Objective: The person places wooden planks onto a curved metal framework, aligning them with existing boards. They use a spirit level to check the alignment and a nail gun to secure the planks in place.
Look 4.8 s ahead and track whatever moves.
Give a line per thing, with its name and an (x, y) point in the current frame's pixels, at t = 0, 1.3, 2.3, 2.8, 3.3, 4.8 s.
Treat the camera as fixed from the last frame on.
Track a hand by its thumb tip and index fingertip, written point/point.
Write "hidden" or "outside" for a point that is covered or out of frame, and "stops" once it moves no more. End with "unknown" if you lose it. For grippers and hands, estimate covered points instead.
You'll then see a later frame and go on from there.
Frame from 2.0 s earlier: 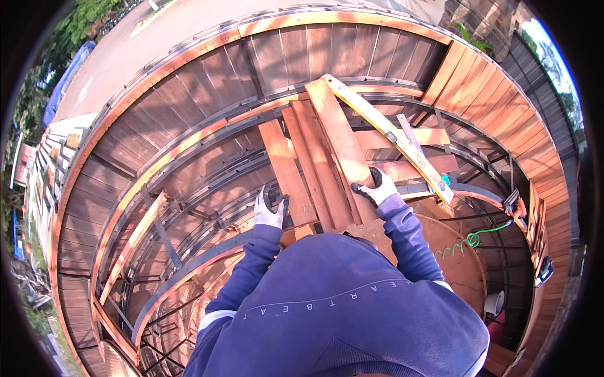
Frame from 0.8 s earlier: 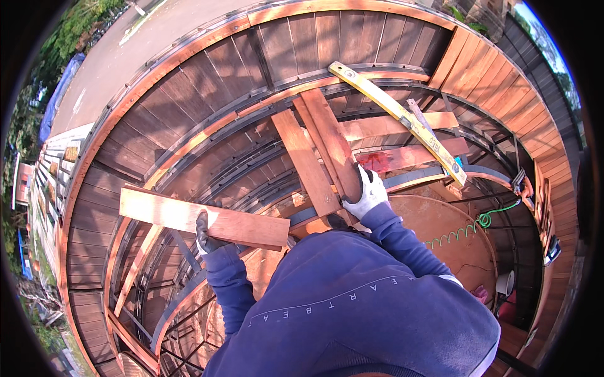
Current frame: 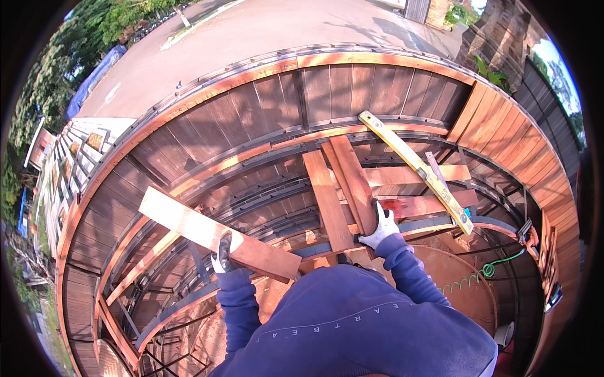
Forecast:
short reddish wooden plank: (219, 236) (263, 301) outside outside outside (128, 320)
short orange wooden plank: (327, 200) (327, 200) (326, 165) (314, 159) (200, 219) (153, 295)
left hand: (225, 237)/(225, 229) (236, 313)/(232, 293) outside/(205, 376) outside outside (132, 312)/(130, 307)
right hand: (360, 240)/(380, 199) (325, 265)/(297, 244) (314, 186)/(323, 160) (303, 182)/(316, 162) (193, 204)/(191, 203) (169, 307)/(160, 287)

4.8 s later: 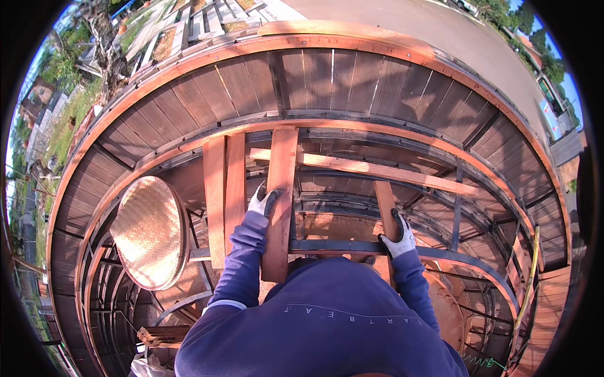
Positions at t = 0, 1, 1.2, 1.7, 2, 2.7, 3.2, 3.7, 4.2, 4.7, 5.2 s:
short reddish wooden plank: (279, 203) (268, 204) (293, 208) stops
short orange wooden plank: (388, 215) (326, 200) stops
yellow spirit level: (531, 273) (531, 273) (531, 273) (531, 273) (531, 273) (531, 273) (529, 284) (525, 293) (534, 291) (531, 318) (524, 320)
try square with blue handle: (529, 292) (529, 292) (529, 292) (529, 292) (529, 292) (529, 292) (533, 284) (530, 282) (535, 288) (508, 334) (498, 339)
left hand: (277, 192)/(274, 181) (261, 188)/(259, 183) (279, 169)/(269, 151) (469, 245)/(477, 231) (496, 271)/(503, 264) (519, 286)/(523, 280) (515, 299)/(518, 291) (508, 301)/(513, 291) (515, 285)/(520, 275) (511, 302)/(518, 293) (512, 297)/(515, 291)
right hand: (382, 237)/(396, 211) (337, 228)/(346, 207) (397, 251)/(406, 236) (448, 303)/(454, 295) (475, 324)/(480, 321) (517, 302)/(524, 301) (522, 287)/(530, 279) (519, 295)/(524, 290) (523, 304)/(528, 302) (517, 324)/(521, 322) (510, 327)/(514, 324)

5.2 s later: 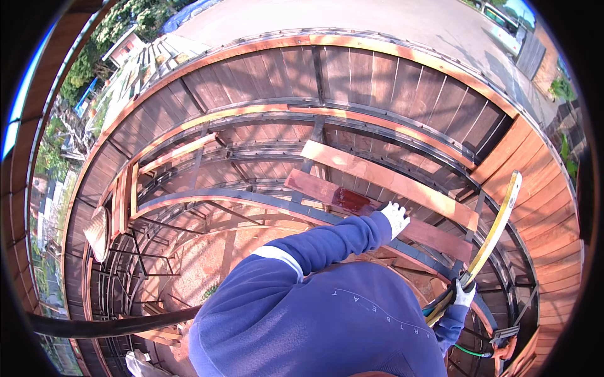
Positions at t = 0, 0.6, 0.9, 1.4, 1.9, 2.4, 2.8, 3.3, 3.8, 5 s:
yellow spirit level: (479, 262) (473, 243) (469, 248) (468, 253) (473, 254) (472, 248) (483, 240) (409, 190) (324, 189) (214, 143)
try square with blue handle: (436, 304) (435, 295) (432, 298) (431, 288) (437, 280) (432, 283) (404, 278) (360, 269) (311, 256) (234, 193)
long plank with dark red stain: (379, 213) (384, 199) (383, 206) (386, 205) (394, 182) (389, 180) (357, 171) (265, 172) (219, 180) (230, 177)
long light orange plank: (392, 182) (392, 182) (392, 182) (392, 182) (397, 191) (391, 188) (354, 177) (277, 183) (219, 189) hidden
left hand: (395, 228)/(404, 217) (403, 215)/(408, 200) (399, 219)/(408, 207) (390, 220)/(411, 206) (385, 197)/(406, 173) (384, 194)/(398, 170) (363, 193)/(383, 169) (263, 183)/(274, 162) (209, 189)/(215, 170) (239, 191)/(241, 187)
right hand: (455, 280)/(467, 272) (451, 270)/(463, 263) (448, 273)/(459, 267) (444, 271)/(457, 268) (446, 270)/(458, 268) (445, 267)/(457, 265) (454, 269)/(470, 265) (398, 240)/(418, 223) (316, 233)/(331, 220) (227, 164)/(231, 145)

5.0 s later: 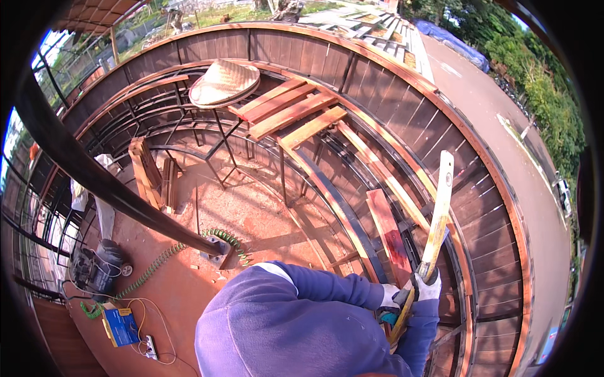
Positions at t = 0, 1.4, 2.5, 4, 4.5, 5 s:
yellow spirit level: (431, 250) (413, 269) (413, 270) outside outside outside
try square with blue handle: (394, 309) (407, 246) (405, 227) hidden hidden hidden
left hand: (396, 310)/(398, 305) (390, 274)/(392, 271) (387, 235)/(385, 236) outside outside outside
right hand: (415, 276)/(432, 267) (403, 331)/(421, 325) (391, 336)/(413, 331) outside outside outside

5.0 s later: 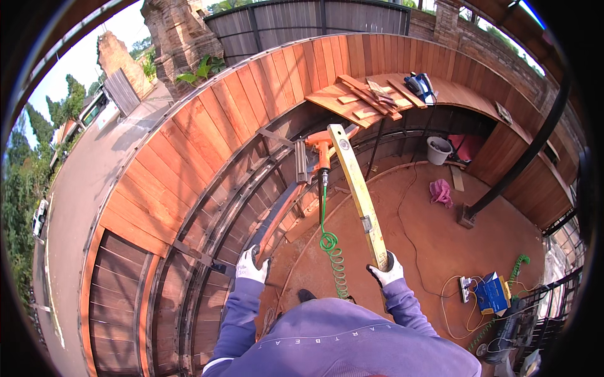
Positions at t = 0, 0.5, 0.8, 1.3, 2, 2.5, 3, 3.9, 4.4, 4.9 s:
yellow spirit level: (364, 207) (371, 162) (351, 132) (346, 119) (349, 124) stops
left hand: (268, 261)/(256, 247) (260, 263)/(246, 256) (250, 270)/(243, 261) (240, 282)/(236, 274) (242, 276)/(241, 273) (235, 280)/(225, 271) (233, 301)/(228, 301) (235, 300)/(232, 301) (235, 308)/(232, 309) (232, 306)/(228, 306)
right hand: (369, 268)/(383, 253) (374, 193)/(385, 183) (357, 162)/(373, 151) (349, 146)/(363, 135) (328, 136)/(334, 132) (265, 199)/(264, 189) (245, 257)/(254, 256) (244, 235)/(254, 239) (239, 249)/(244, 244) (232, 249)/(237, 240)

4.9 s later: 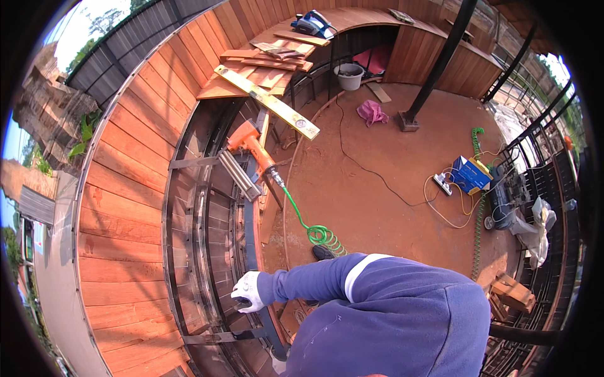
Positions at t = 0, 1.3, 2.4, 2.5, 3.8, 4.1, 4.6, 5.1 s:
left hand: (276, 347)/(271, 348) (312, 297)/(294, 297) (256, 326)/(237, 330) (258, 328)/(239, 331) (276, 332)/(259, 336) stops
right hand: (240, 310)/(236, 298) (430, 316)/(432, 317) (431, 299)/(433, 298) (431, 296)/(433, 295) (410, 294)/(416, 296) (426, 291)/(428, 294) (421, 294)/(420, 294) (415, 290)/(418, 292)

